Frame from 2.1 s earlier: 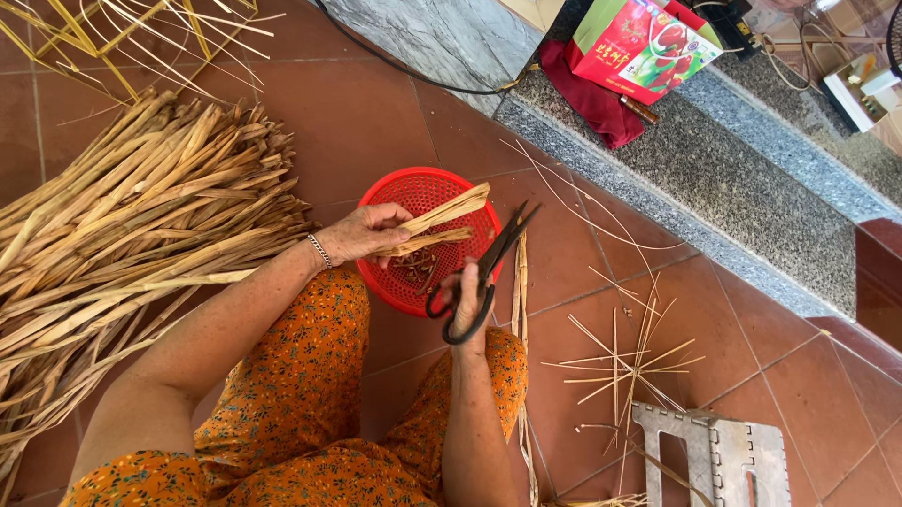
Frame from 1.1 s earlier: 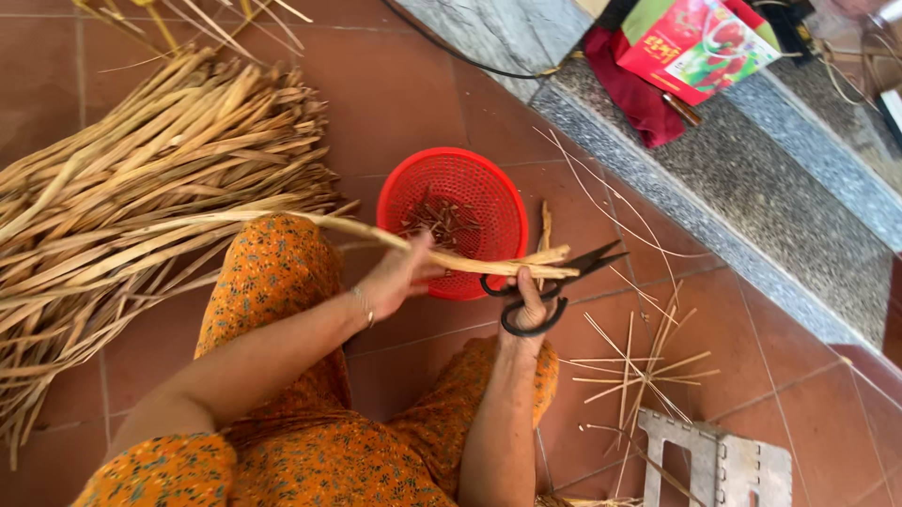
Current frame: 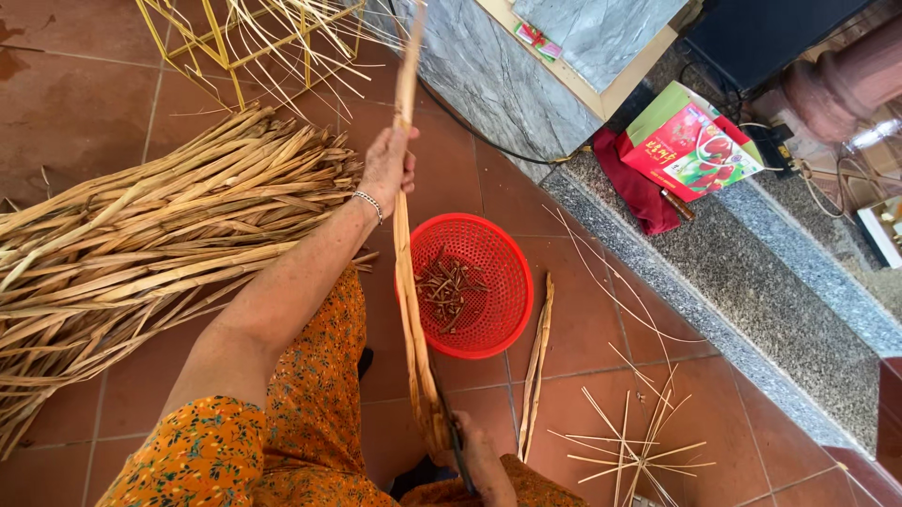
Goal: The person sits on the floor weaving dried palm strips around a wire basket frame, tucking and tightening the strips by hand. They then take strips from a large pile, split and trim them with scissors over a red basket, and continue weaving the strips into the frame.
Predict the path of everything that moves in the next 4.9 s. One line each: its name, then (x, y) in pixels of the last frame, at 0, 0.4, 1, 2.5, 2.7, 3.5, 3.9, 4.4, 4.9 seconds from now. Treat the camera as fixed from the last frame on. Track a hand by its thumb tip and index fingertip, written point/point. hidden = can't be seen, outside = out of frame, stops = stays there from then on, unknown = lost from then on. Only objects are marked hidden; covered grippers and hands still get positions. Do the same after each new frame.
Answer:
black scissors: (451, 422) (458, 417) (502, 356) (530, 382) (565, 419) outside outside outside (560, 381)
small bunch of dried palm strips: (403, 239) (380, 284) (365, 312) (366, 294) (447, 311) (724, 295) (518, 430) (504, 376) (504, 376)
left hand: (407, 131)/(419, 137) (461, 231)/(465, 229) (461, 288)/(467, 286) (437, 264)/(454, 268) (516, 292)/(522, 293) (727, 349)/(725, 338) (569, 499)/(578, 506) outside (375, 201)/(377, 203)
right hand: (447, 451)/(449, 417) (439, 417)/(457, 395) (503, 362)/(498, 343) (557, 381)/(514, 367) (590, 429)/(550, 402) outside outside outside (586, 392)/(551, 368)

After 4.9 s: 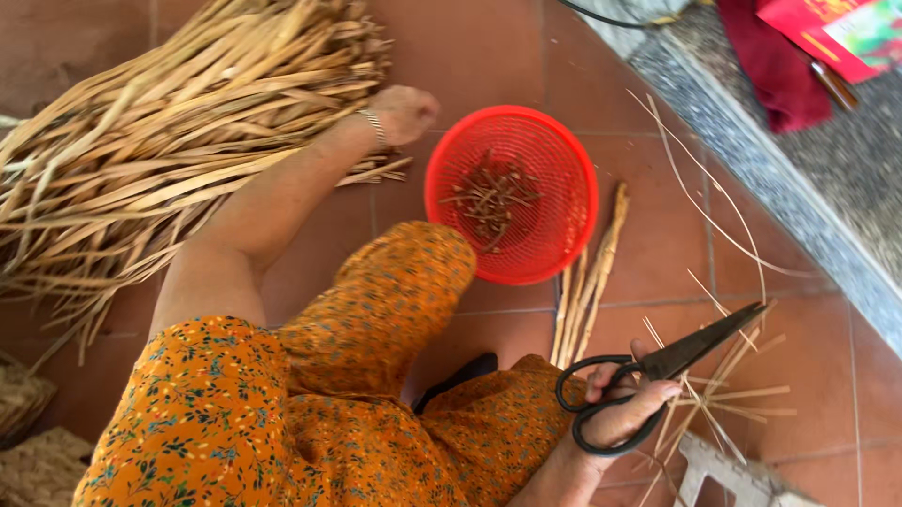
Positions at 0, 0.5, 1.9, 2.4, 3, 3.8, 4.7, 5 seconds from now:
black scissors: (648, 369) (585, 271) (538, 288) (574, 297) (558, 303) (561, 298) (587, 303) (596, 307)
small bunch of dried palm strips: hidden (202, 162) (433, 196) (524, 224) (500, 231) (497, 252) (497, 259) (493, 280)
left hand: (439, 124)/(441, 125) (297, 143)/(295, 113) (447, 210)/(448, 204) (549, 229)/(540, 229) (526, 236)/(518, 234) (517, 238)/(519, 240) (514, 248)/(526, 244) (510, 271)/(530, 257)
right hand: (682, 396)/(638, 347) (612, 277)/(579, 261) (543, 299)/(529, 267) (586, 312)/(571, 271) (575, 314)/(536, 290) (576, 318)/(547, 282) (559, 289)/(567, 280) (555, 287)/(573, 285)

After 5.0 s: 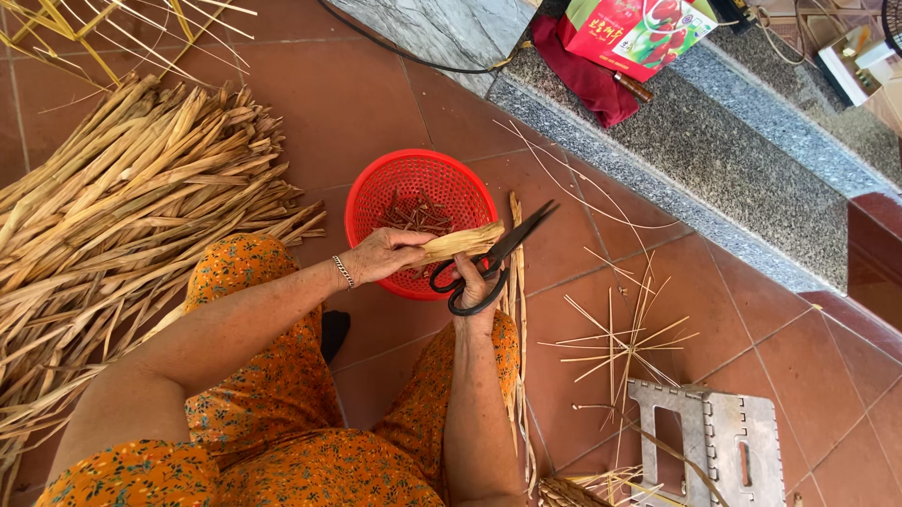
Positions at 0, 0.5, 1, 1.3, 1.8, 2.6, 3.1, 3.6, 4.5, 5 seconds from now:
black scissors: (493, 258) (495, 265) (521, 278) (522, 297) (481, 332) (481, 297) (482, 297) (486, 298) (480, 298) (584, 366)
small bunch of dried palm strips: (409, 255) (360, 268) (337, 209) (315, 158) (283, 187) (319, 242) (314, 247) (313, 247) (318, 247) (526, 236)
left hand: (423, 252)/(436, 239) (424, 267)/(433, 244) (354, 196)/(370, 204) (275, 102)/(287, 112) (210, 46)/(226, 43) (392, 206)/(394, 206) (392, 217)/(388, 222) (390, 209)/(387, 216) (393, 215)/(390, 212) (578, 179)/(559, 191)
right hand: (460, 252)/(473, 248) (464, 254)/(484, 246) (491, 278)/(511, 259) (492, 299)/(508, 277) (452, 351)/(465, 319) (483, 314)/(482, 285) (487, 302)/(471, 286) (491, 302)/(474, 294) (488, 299)/(471, 304) (617, 376)/(572, 346)

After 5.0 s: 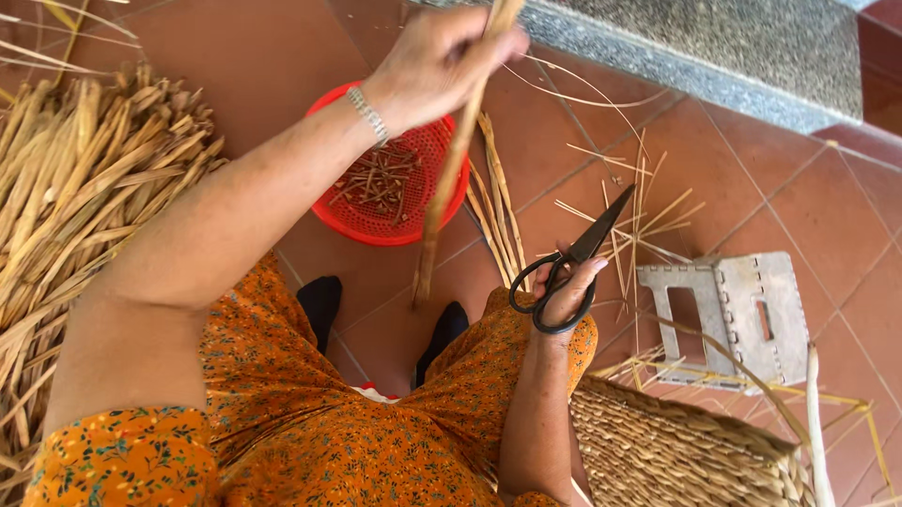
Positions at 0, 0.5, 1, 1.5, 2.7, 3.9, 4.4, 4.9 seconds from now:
black scissors: (571, 261) (631, 273) (594, 330) (518, 302) hidden (271, 71) (310, 118) (369, 114)
small bunch of dried palm strips: (462, 134) (699, 59) (543, 233) (556, 229) (556, 229) hidden hidden hidden
bunch of dried palm strips: hidden hidden hidden hidden hidden outside (26, 171) (325, 134)
left hand: (503, 47)/(490, 70) (649, 108)/(647, 103) (587, 289)/(582, 283) (560, 206)/(564, 201) (233, 119)/(237, 121) (24, 195)/outside (46, 169)/(18, 149) (330, 160)/(325, 112)
right hand: (604, 262)/(556, 244) (665, 281)/(615, 251) (583, 317)/(574, 329) (504, 314)/(523, 300) (491, 298)/(501, 289) (269, 91)/(271, 82) (308, 118)/(299, 123) (345, 108)/(355, 98)

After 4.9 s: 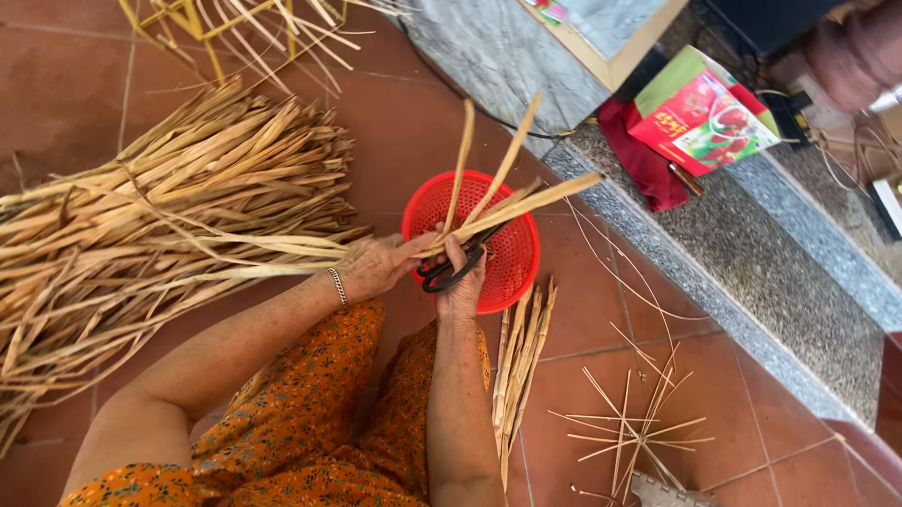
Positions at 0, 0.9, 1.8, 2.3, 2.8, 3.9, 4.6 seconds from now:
black scissors: (465, 251) (431, 250) (483, 260) (476, 264) (481, 268) (488, 266) (481, 264)
bunch of dried palm strips: (423, 246) (414, 212) (402, 221) (407, 223) (406, 228) (400, 226) (415, 224)
left hand: (413, 266)/(432, 232) (439, 190)/(441, 189) (432, 236)/(435, 216) (439, 233)/(436, 231) (438, 238)/(437, 235) (434, 231)/(434, 232) (435, 202)/(442, 212)
right hand: (450, 239)/(460, 233) (413, 258)/(435, 232) (474, 264)/(479, 250) (479, 270)/(472, 253) (492, 272)/(465, 263) (498, 275)/(475, 255) (487, 276)/(473, 248)

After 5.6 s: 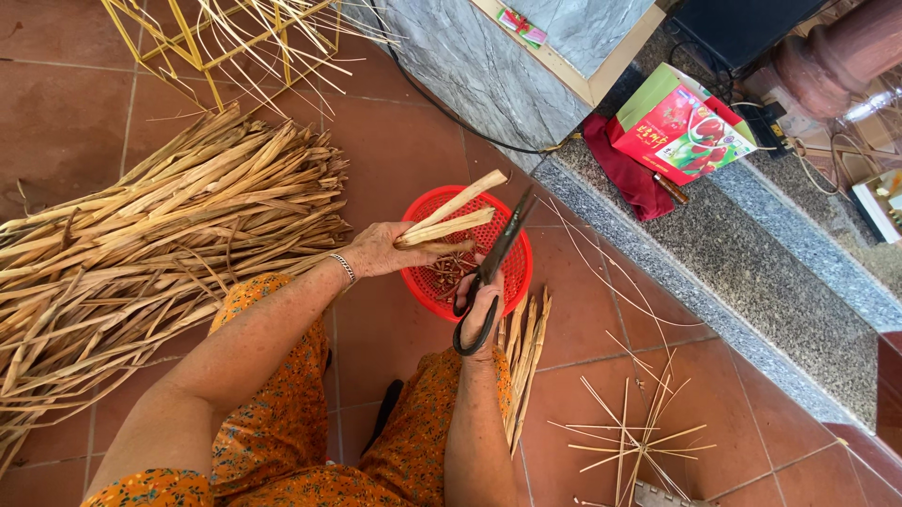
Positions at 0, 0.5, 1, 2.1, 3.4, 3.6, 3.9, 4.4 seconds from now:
black scissors: (488, 270) (483, 269) (502, 280) (506, 282) (526, 288) (527, 288) (503, 279) (474, 270)
bunch of dried palm strips: (397, 244) (395, 253) (392, 247) (421, 287) (412, 277) (412, 284) (407, 263) (391, 240)
left hand: (433, 256)/(428, 238) (427, 242)/(405, 270) (423, 237)/(418, 245) (430, 285)/(434, 284) (435, 286)/(437, 245) (433, 295)/(441, 281) (428, 268)/(432, 263) (417, 245)/(416, 240)
right hand: (502, 285)/(480, 256) (492, 277)/(477, 254) (515, 277)/(487, 266) (470, 273)/(485, 265) (483, 279)/(517, 267) (485, 279)/(518, 269) (495, 274)/(495, 262) (480, 272)/(463, 257)

